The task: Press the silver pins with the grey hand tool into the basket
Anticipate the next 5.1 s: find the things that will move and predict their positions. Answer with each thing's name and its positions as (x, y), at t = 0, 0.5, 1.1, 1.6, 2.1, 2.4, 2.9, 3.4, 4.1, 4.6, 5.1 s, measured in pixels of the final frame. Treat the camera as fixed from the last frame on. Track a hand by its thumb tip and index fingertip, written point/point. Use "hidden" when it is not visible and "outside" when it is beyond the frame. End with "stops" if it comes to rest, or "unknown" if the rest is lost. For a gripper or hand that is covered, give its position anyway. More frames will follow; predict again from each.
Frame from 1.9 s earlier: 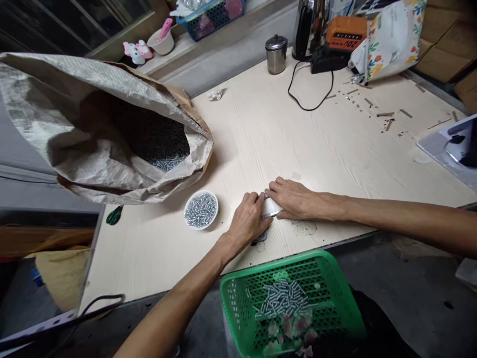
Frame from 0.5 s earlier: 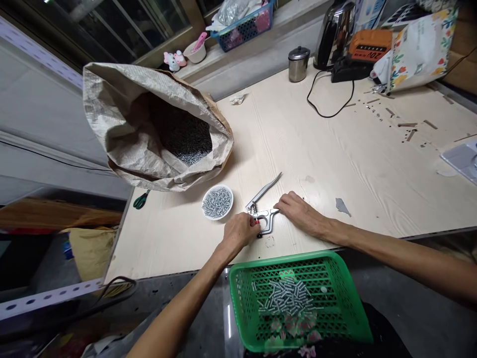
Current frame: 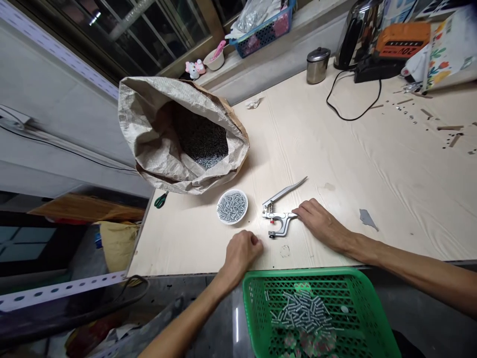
grey hand press pliers: (284, 216) (281, 217) (281, 216) (282, 218) (282, 220) (283, 221) (283, 221) (290, 218) (281, 225) (285, 211) (285, 209)
silver pin: hidden hidden (255, 213) (271, 229) (272, 233) (273, 235) (273, 235) (274, 239) (275, 244) (278, 239) hidden
left hand: (258, 244)/(259, 251) (232, 194)/(234, 193) (256, 207)/(256, 212) (272, 226)/(271, 231) (274, 231)/(272, 238) (273, 233)/(272, 240) (272, 227)/(269, 230) (292, 222)/(288, 207) (255, 229)/(258, 232) (272, 236)/(270, 241) (249, 233)/(249, 224)
right hand: (300, 216)/(293, 217) (299, 217)/(291, 218) (300, 215)/(292, 218) (301, 216)/(292, 218) (298, 217)/(293, 221) (293, 225)/(280, 198) (296, 221)/(291, 208) (300, 219)/(296, 206) (294, 219)/(293, 224) (299, 208)/(294, 209) (300, 206)/(296, 208)

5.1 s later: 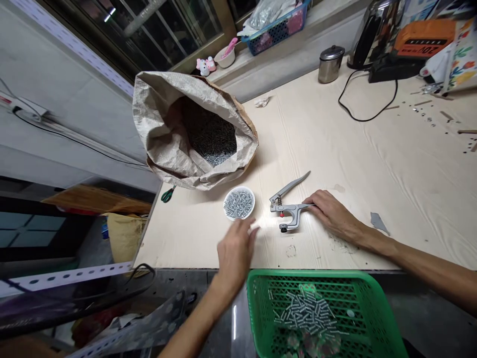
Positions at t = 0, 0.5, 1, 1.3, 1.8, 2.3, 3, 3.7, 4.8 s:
silver pin: hidden hidden hidden (250, 202) (276, 211) (269, 214) (240, 217) (280, 225) (285, 226)
left hand: (256, 230)/(256, 222) (247, 193)/(243, 194) (246, 193)/(247, 190) (251, 201)/(250, 199) (275, 210)/(275, 207) (273, 212)/(276, 215) (244, 216)/(245, 216) (283, 220)/(277, 233) (288, 226)/(280, 235)
right hand: (309, 206)/(304, 208) (308, 206)/(304, 207) (308, 207)/(304, 208) (302, 213)/(298, 205) (275, 213)/(275, 213) (272, 217)/(267, 213) (243, 201)/(237, 203) (304, 210)/(307, 216) (306, 210)/(307, 219)

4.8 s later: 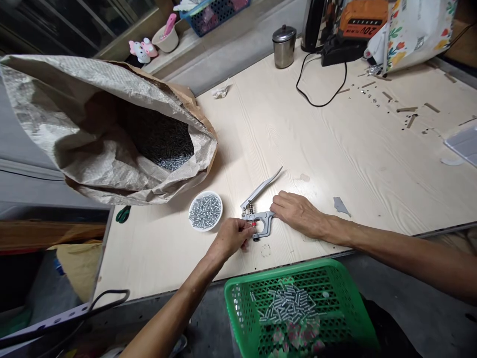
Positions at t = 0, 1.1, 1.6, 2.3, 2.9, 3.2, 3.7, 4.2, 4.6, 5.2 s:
silver pin: hidden hidden hidden hidden hidden hidden hidden hidden (233, 222) (249, 233)
left hand: (260, 228)/(252, 240) (254, 231)/(253, 243) (274, 215)/(269, 197) (278, 209)/(272, 213) (240, 230)/(241, 234) (254, 229)/(249, 237) (241, 259)/(244, 253) (217, 206)/(222, 206) (233, 219)/(235, 220) (251, 228)/(249, 235)
right hand: (276, 208)/(278, 216) (275, 218)/(268, 199) (278, 214)/(271, 199) (276, 206)/(279, 205) (276, 225)/(271, 214) (271, 218)/(273, 217) stops

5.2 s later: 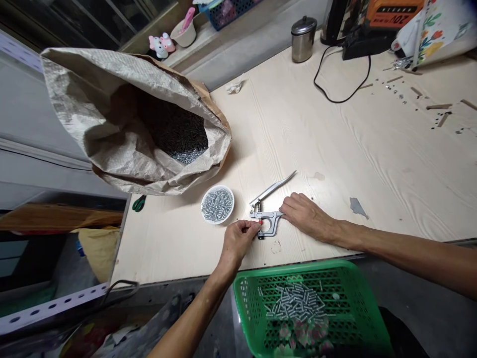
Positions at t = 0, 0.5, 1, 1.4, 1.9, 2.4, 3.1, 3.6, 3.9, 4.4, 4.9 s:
grey hand press pliers: (271, 215) (271, 217) (271, 216) (271, 216) (270, 222) stops
silver pin: (260, 228) (260, 230) (260, 227) (260, 230) (261, 235) (262, 237) stops
left hand: (262, 223)/(259, 230) (262, 225)/(259, 231) (260, 225)/(260, 229) (261, 226)/(259, 232) (264, 233)/(258, 239) (265, 234)/(258, 240) (265, 235)/(261, 242) stops
right hand: (283, 211)/(286, 217) (285, 212)/(287, 219) (286, 214)/(283, 219) (286, 211)/(286, 219) (284, 214)/(285, 222) (285, 216)/(285, 223) (284, 229)/(273, 194) (288, 223)/(274, 195) (285, 222)/(285, 214) (287, 234)/(269, 194) (291, 224)/(273, 195)

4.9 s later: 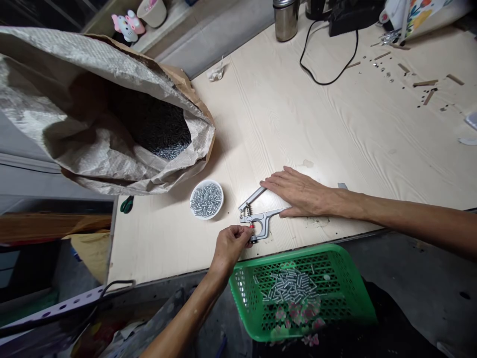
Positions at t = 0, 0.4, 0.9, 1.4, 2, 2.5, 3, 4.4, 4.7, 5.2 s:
grey hand press pliers: (262, 216) (262, 216) (263, 216) (271, 210) (274, 205) (260, 221) (256, 215) (256, 207) (256, 208) (249, 197)
silver pin: hidden hidden hidden hidden hidden hidden hidden hidden (192, 195) (237, 212)
left hand: (257, 228)/(254, 234) (257, 227)/(253, 235) (257, 222)/(252, 213) (277, 212)/(272, 182) (282, 202)/(278, 207) (233, 227)/(235, 232) (234, 231)/(236, 239) (204, 196)/(207, 197) (197, 195)/(196, 190) (237, 211)/(232, 199)
right hand: (281, 214)/(262, 187) (278, 212)/(262, 191) (277, 213)/(262, 192) (290, 210)/(276, 188) (280, 193)/(285, 199) (273, 215)/(276, 212) (269, 211)/(273, 211) (270, 204)/(275, 207) (270, 205)/(273, 206) (242, 214)/(244, 219)

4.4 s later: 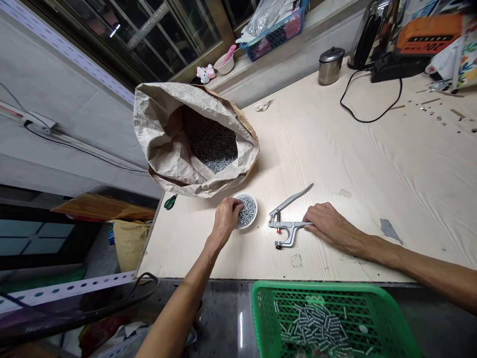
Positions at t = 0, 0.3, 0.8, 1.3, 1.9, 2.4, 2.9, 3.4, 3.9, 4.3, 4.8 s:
grey hand press pliers: (290, 225) (289, 226) (288, 213) (288, 223) (291, 224) (291, 228) (291, 228) (291, 228) (292, 230) (292, 230) (288, 230)
silver pin: hidden (234, 202) (274, 225) (273, 231) (276, 234) (277, 241) stops
left hand: (241, 204)/(243, 206) (238, 203)/(236, 198) (277, 224)/(270, 213) (274, 230)/(274, 232) (276, 231)/(276, 236) (278, 238)/(278, 238) (281, 238)/(280, 242) (284, 237)/(279, 242) (286, 239)/(280, 245) (295, 259)/(299, 255) (277, 242)/(278, 245)
right hand: (305, 225)/(308, 228) (305, 225)/(306, 228) (279, 228)/(279, 233) (285, 235)/(287, 232) (304, 221)/(307, 227) (305, 224)/(307, 231) (306, 224)/(307, 231) (306, 222)/(308, 230) (298, 222)/(300, 220) (300, 194)/(297, 200) (294, 214)/(296, 209)

